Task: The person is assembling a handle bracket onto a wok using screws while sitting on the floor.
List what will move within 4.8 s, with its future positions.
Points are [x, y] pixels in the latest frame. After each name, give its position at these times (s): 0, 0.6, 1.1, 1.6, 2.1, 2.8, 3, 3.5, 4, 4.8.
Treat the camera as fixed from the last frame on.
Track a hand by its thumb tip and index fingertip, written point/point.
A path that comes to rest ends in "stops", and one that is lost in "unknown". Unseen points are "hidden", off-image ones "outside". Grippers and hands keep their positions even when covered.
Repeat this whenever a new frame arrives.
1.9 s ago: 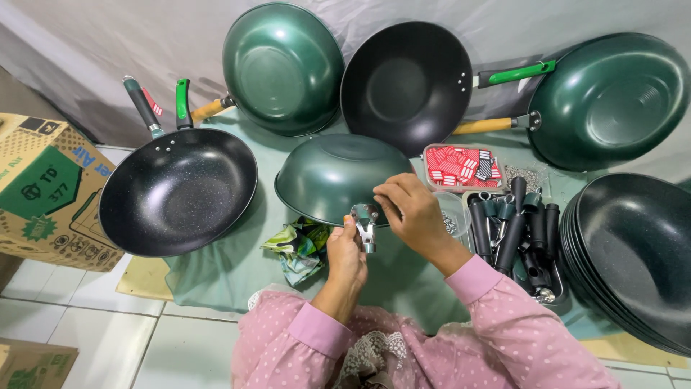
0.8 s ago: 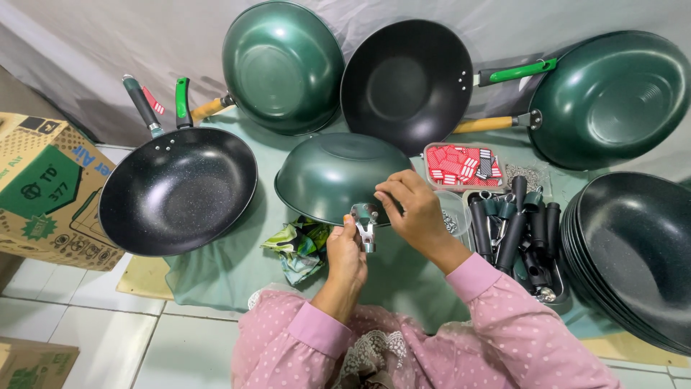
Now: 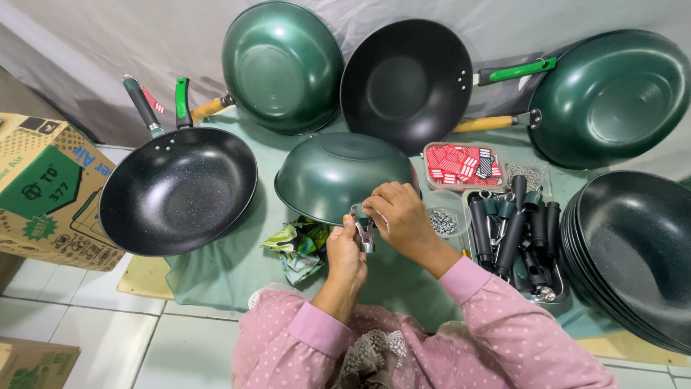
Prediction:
green wok without a handle: [344, 177] [347, 177] [351, 181] [351, 181] [353, 181] [354, 180] [358, 179] [363, 173] [361, 174] [354, 175]
right hand: [362, 205]/[367, 206] [363, 206]/[366, 205] [366, 208]/[376, 211] [374, 207]/[375, 207] [367, 208]/[377, 210] [386, 185]/[391, 187] [445, 149]/[450, 150] [451, 212]/[449, 210] [445, 212]/[448, 211] [445, 205]/[441, 205]

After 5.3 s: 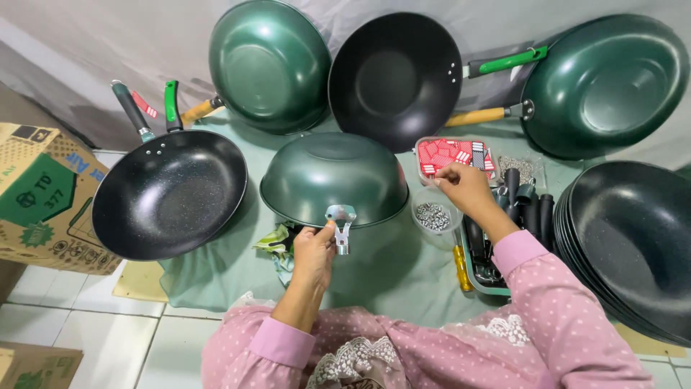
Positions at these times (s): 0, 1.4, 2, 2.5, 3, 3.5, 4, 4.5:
right hand: [438, 185]/[438, 178] [323, 246]/[326, 245] [330, 234]/[325, 228] [354, 226]/[347, 210] [371, 267]/[373, 262] [441, 199]/[439, 195] [427, 214]/[425, 212] [425, 208]/[427, 207]

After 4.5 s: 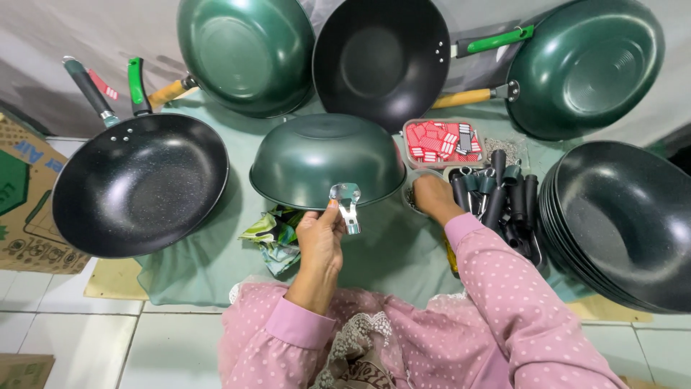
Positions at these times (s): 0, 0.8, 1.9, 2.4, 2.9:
right hand: [418, 191]/[420, 191] [398, 167]/[401, 165] [340, 204]/[340, 203] [341, 202]/[341, 203] [348, 188]/[349, 184]

